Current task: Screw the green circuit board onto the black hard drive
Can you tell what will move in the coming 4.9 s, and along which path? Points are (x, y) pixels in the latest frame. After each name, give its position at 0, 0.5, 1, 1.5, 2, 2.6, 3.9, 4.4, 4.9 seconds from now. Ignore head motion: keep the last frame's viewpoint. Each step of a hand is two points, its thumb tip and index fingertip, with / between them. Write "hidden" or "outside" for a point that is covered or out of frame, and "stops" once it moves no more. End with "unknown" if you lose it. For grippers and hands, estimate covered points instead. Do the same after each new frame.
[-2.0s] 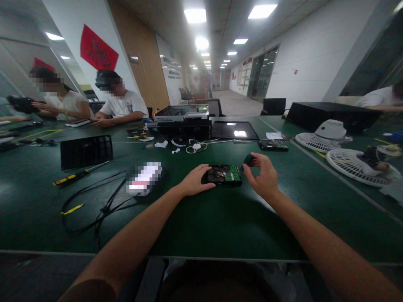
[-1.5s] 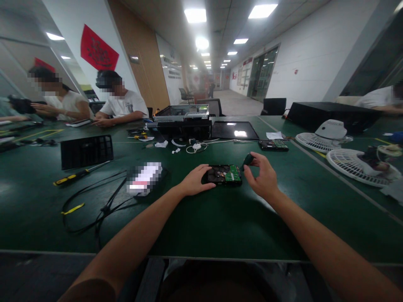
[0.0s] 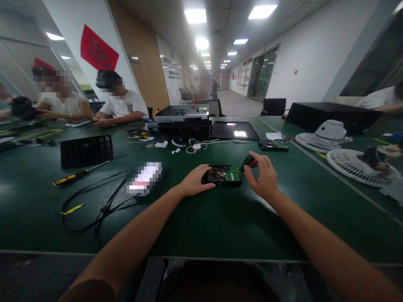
green-handled screwdriver: (247, 161) (247, 161) (248, 161) (248, 161) (293, 153) (274, 167) (280, 164) (238, 174) (239, 173)
right hand: (247, 166)/(249, 152) (246, 166)/(249, 152) (247, 166)/(251, 153) (246, 166)/(251, 154) (288, 153)/(295, 141) (272, 167)/(270, 164) (276, 163)/(278, 164) (234, 175)/(233, 174) (235, 174)/(233, 173)

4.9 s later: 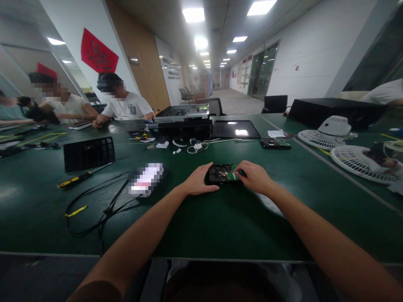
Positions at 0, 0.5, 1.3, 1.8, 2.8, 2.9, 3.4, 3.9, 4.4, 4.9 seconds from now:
green-handled screwdriver: (241, 172) (240, 175) (239, 178) (250, 163) (249, 160) (249, 160) (248, 160) (244, 161) (240, 163) (243, 163)
left hand: (218, 188)/(213, 163) (213, 170)/(214, 169) (209, 172)/(211, 168) stops
right hand: (237, 173)/(235, 172) (238, 176)/(235, 175) (236, 179)/(233, 178) (245, 164)/(243, 158) (243, 160)/(244, 158) (243, 160)/(244, 158) (241, 161)/(242, 159) (237, 163)/(239, 154) (247, 153)/(236, 155) (250, 152)/(239, 157)

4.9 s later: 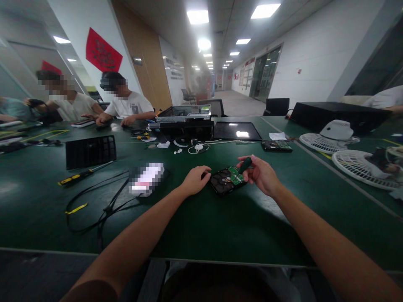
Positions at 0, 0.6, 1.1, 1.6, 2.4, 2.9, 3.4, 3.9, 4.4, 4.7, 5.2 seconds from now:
right hand: (251, 155)/(240, 159) (249, 160)/(244, 165) (249, 162)/(240, 169) (249, 162)/(239, 168) (248, 161)/(238, 167) (250, 160)/(239, 164) (249, 161)/(241, 162) (250, 158)/(241, 167) (250, 160)/(240, 166) (251, 160)/(243, 165) (251, 159)/(239, 165)

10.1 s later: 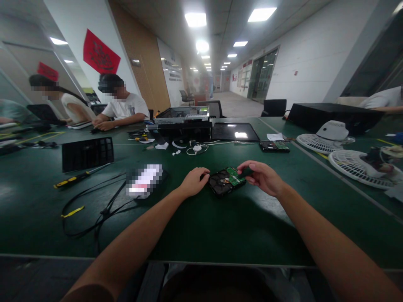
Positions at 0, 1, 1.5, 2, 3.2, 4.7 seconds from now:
green-handled screwdriver: (246, 172) (245, 170) (247, 169) (247, 169) (244, 167) (230, 165)
left hand: (209, 175)/(210, 172) (209, 175)/(211, 172) (209, 175)/(211, 172) (209, 175)/(211, 172) (210, 169)/(204, 179) (232, 159)/(234, 157)
right hand: (248, 166)/(239, 168) (249, 160)/(242, 167) (251, 157)/(243, 165) (251, 157)/(243, 165) (248, 160)/(239, 162) (247, 176)/(239, 177)

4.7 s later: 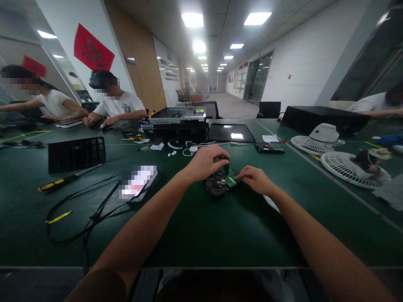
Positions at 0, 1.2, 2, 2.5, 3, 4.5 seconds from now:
left hand: (228, 161)/(231, 159) (231, 161)/(237, 156) (234, 165)/(233, 156) (227, 160)/(233, 155) (236, 166)/(230, 155) (235, 166)/(235, 159)

